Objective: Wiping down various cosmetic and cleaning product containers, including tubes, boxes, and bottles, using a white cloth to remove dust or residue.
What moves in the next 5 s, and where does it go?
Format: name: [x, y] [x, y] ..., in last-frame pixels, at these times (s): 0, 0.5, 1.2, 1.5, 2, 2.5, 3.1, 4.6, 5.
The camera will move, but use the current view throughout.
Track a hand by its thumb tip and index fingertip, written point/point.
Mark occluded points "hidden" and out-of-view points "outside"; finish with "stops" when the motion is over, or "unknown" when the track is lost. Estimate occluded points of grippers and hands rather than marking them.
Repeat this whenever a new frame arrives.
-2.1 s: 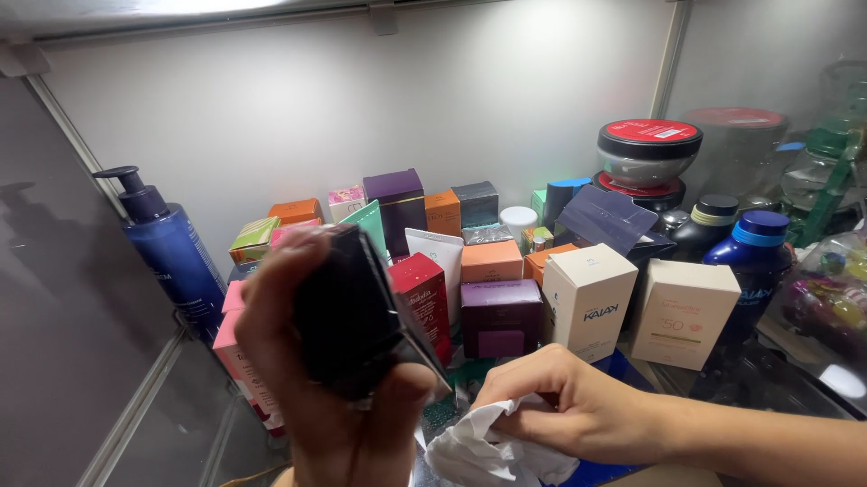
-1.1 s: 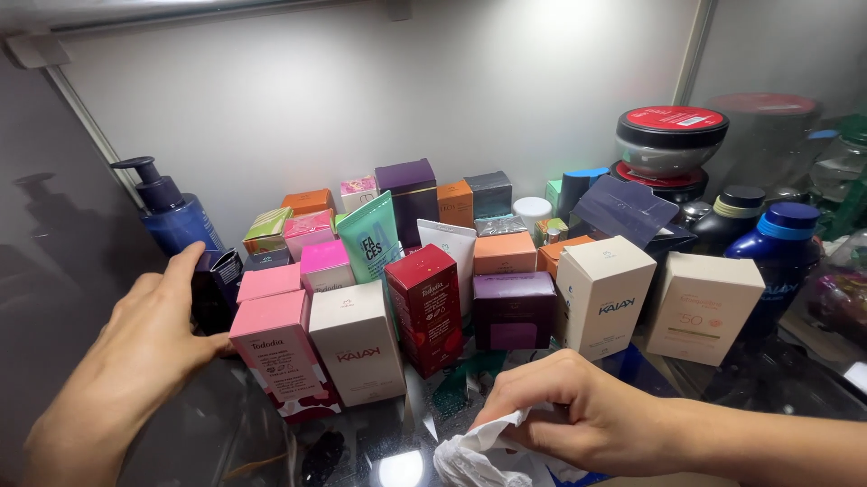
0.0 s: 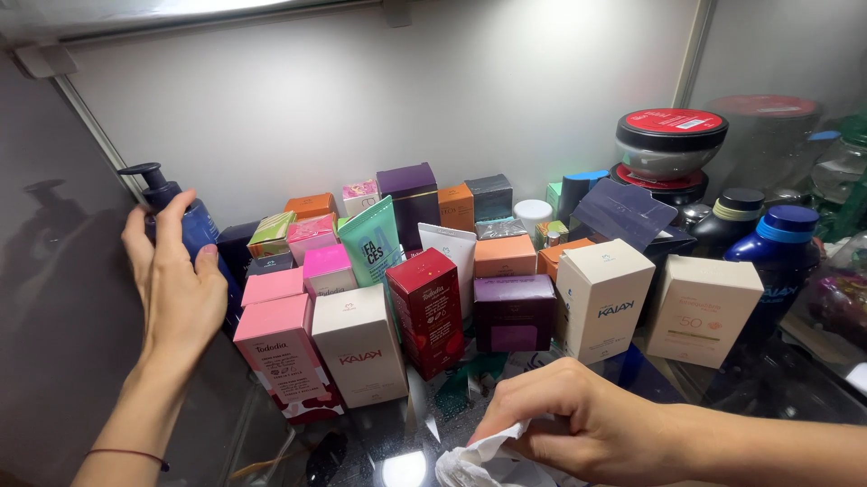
blue pump bottle: [194, 243] [183, 268] [251, 409] [439, 349] [501, 320] [468, 305] [498, 327] [514, 316] [500, 312]
white cloth: [485, 463] [484, 433] [464, 395] [512, 395] [545, 282] [537, 356] [499, 259] [546, 279] [528, 266]
left hand: [204, 257]/[187, 197] [210, 245]/[120, 211] [336, 403]/[189, 308] [477, 370]/[414, 251] [459, 292]/[481, 234] [441, 286]/[484, 277] [533, 358]/[501, 253] [550, 359]/[524, 276] [516, 333]/[491, 265]
right hand: [509, 437]/[474, 455] [553, 395]/[496, 429] [489, 413]/[485, 382] [514, 377]/[525, 382] [542, 344]/[533, 304] [508, 436]/[476, 419] [540, 322]/[496, 289] [577, 285]/[562, 301] [564, 292]/[537, 285]

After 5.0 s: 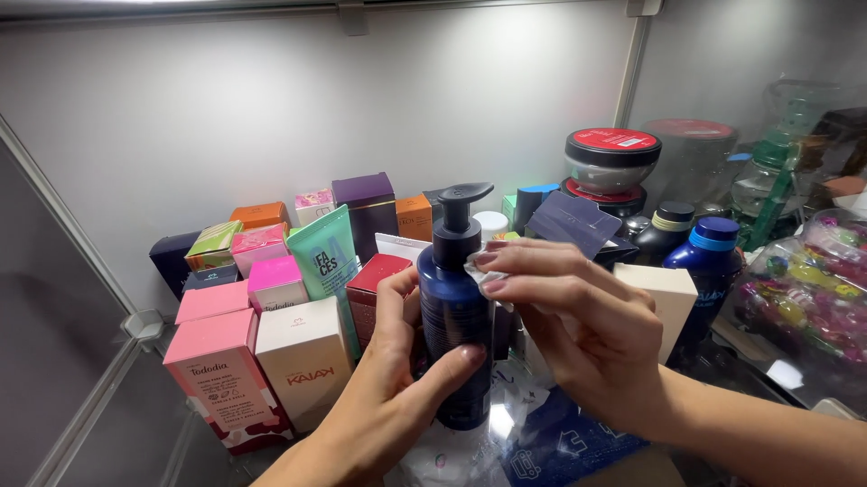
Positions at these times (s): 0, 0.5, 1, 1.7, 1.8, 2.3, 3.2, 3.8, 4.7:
blue pump bottle: [458, 322] [412, 309] [412, 327] [399, 314] [397, 316] [401, 310] [435, 331] [403, 346] [403, 346]
white cloth: [485, 275] [436, 343] [419, 358] [475, 389] [473, 390] [480, 360] [513, 330] [474, 467] [109, 426]
left hand: [474, 344]/[449, 275] [383, 303]/[429, 266] [360, 288]/[448, 289] [435, 358]/[378, 246] [439, 361]/[387, 262] [458, 373]/[411, 275] [475, 351]/[440, 279] [428, 422]/[344, 311] [166, 477]/[162, 428]
right hand: [521, 301]/[494, 294] [498, 415]/[440, 398] [456, 470]/[415, 409] [488, 359]/[409, 336] [479, 349]/[407, 353] [466, 354]/[433, 382] [528, 364]/[538, 337] [506, 475]/[490, 479] outside

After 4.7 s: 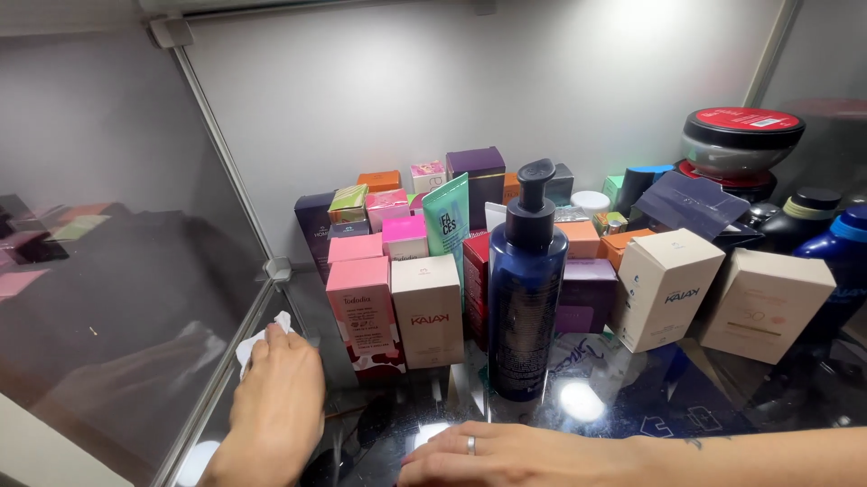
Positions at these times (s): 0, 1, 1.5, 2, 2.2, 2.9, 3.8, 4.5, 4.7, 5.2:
white cloth: [257, 344] [276, 278] [273, 337] [232, 422] [252, 386] [285, 351] [275, 281] [273, 282] [250, 329] [208, 444]
left hand: [295, 392]/[293, 353] [311, 300]/[304, 273] [337, 379]/[291, 337] [268, 414]/[265, 417] [292, 431]/[277, 390] [357, 432]/[309, 347] [315, 293]/[294, 269] [324, 302]/[282, 283] [325, 354]/[265, 327] [240, 437]/[249, 412]
right hand: outside [595, 482]/[521, 472] [582, 476]/[510, 466] [565, 480]/[500, 463] [569, 477]/[508, 463] [579, 482]/[517, 471] outside/[521, 476] outside/[523, 471] outside/[523, 468] outside/[518, 471]

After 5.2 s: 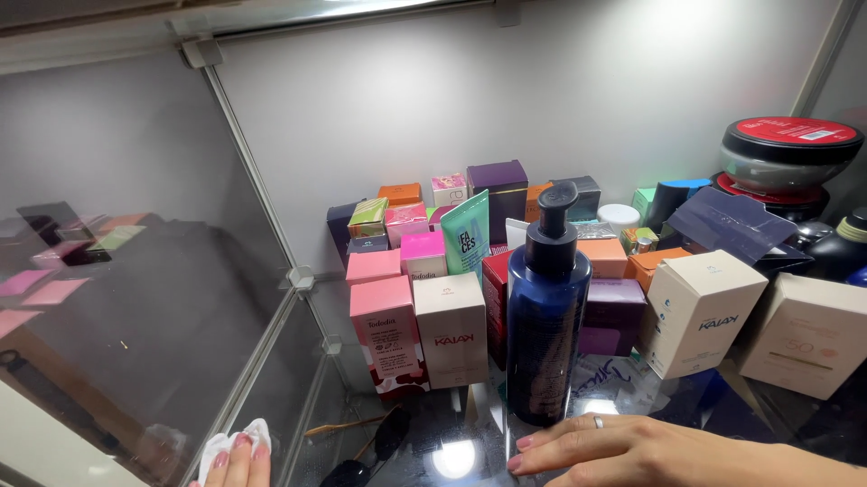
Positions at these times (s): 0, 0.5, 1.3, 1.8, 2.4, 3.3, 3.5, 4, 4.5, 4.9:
white cloth: [234, 448] [309, 307] [332, 376] [271, 448] [334, 407] [314, 308] [301, 356] [491, 426] [550, 425] [549, 469]
left hand: [264, 442]/[273, 417] [351, 334]/[327, 304] [360, 441]/[356, 383] [300, 457]/[300, 451] [367, 456]/[357, 408] [350, 350]/[334, 306] [351, 404]/[326, 355] [507, 432]/[527, 441] outside/[602, 474] [598, 338]/[511, 224]
right hand: outside outside outside outside outside outside outside [599, 475]/[598, 477] outside/[562, 449] outside

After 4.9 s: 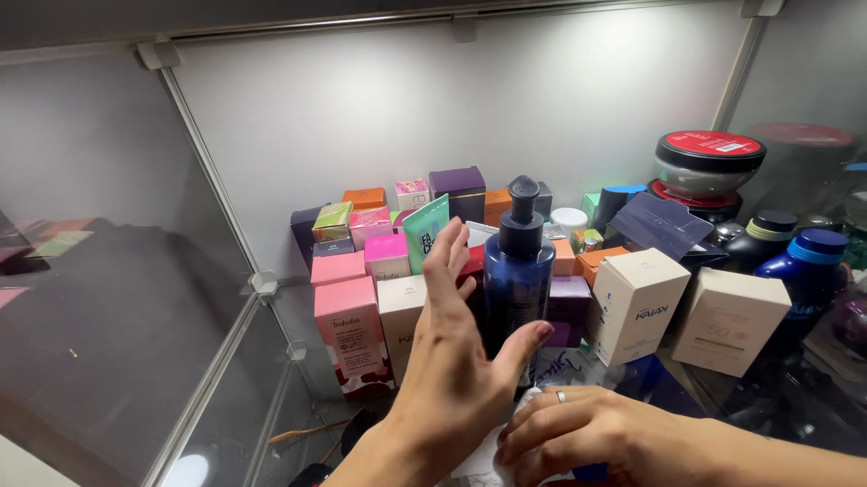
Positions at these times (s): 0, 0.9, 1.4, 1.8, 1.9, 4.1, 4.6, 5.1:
blue pump bottle: [518, 291] [253, 316] [260, 239] [263, 234] [263, 234] [276, 201] stops
white cloth: [499, 453] [495, 467] [502, 451] [506, 438] [506, 439] hidden hidden [526, 413]
pink Tododia box: [352, 338] [352, 338] [352, 338] [352, 338] [352, 338] [274, 291] [275, 277] [240, 238]
pink Tododia box: [339, 268] [339, 268] [339, 268] [339, 268] [339, 268] [339, 268] [339, 268] [356, 291]
left hand: [543, 332]/[464, 229] [297, 310]/[215, 255] [296, 231]/[220, 204] [284, 246]/[223, 198] [286, 244]/[224, 199] [222, 292]/[248, 255] [236, 282]/[250, 231] [366, 290]/[367, 256]
right hand: outside/[523, 485] outside outside [550, 486]/outside outside unknown

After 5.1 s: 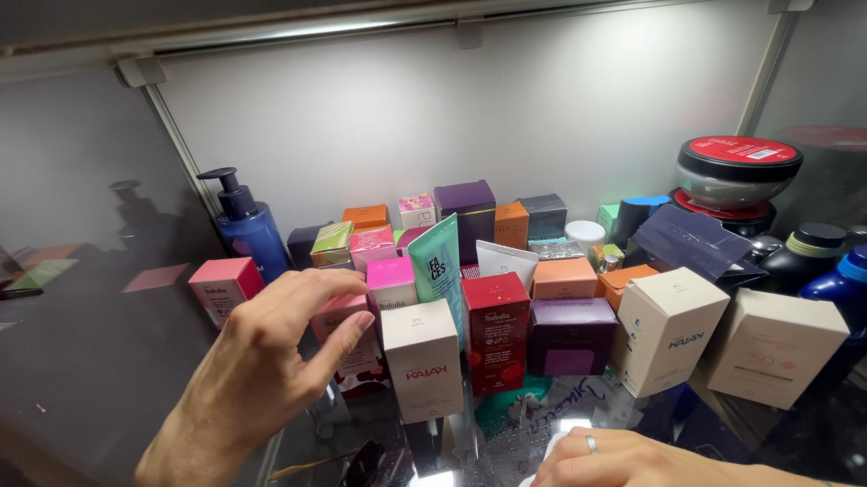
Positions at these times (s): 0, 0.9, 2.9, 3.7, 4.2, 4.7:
dark navy box: [302, 246] [302, 246] [302, 246] [303, 256] [291, 315] [220, 374]
pink Tododia box: [349, 338] [263, 347] [193, 309] stops
left hand: [364, 321]/[364, 283] [241, 341]/[264, 282] [265, 298]/[292, 223] [293, 281]/[295, 255] [300, 290]/[271, 270] [177, 387]/[196, 316]

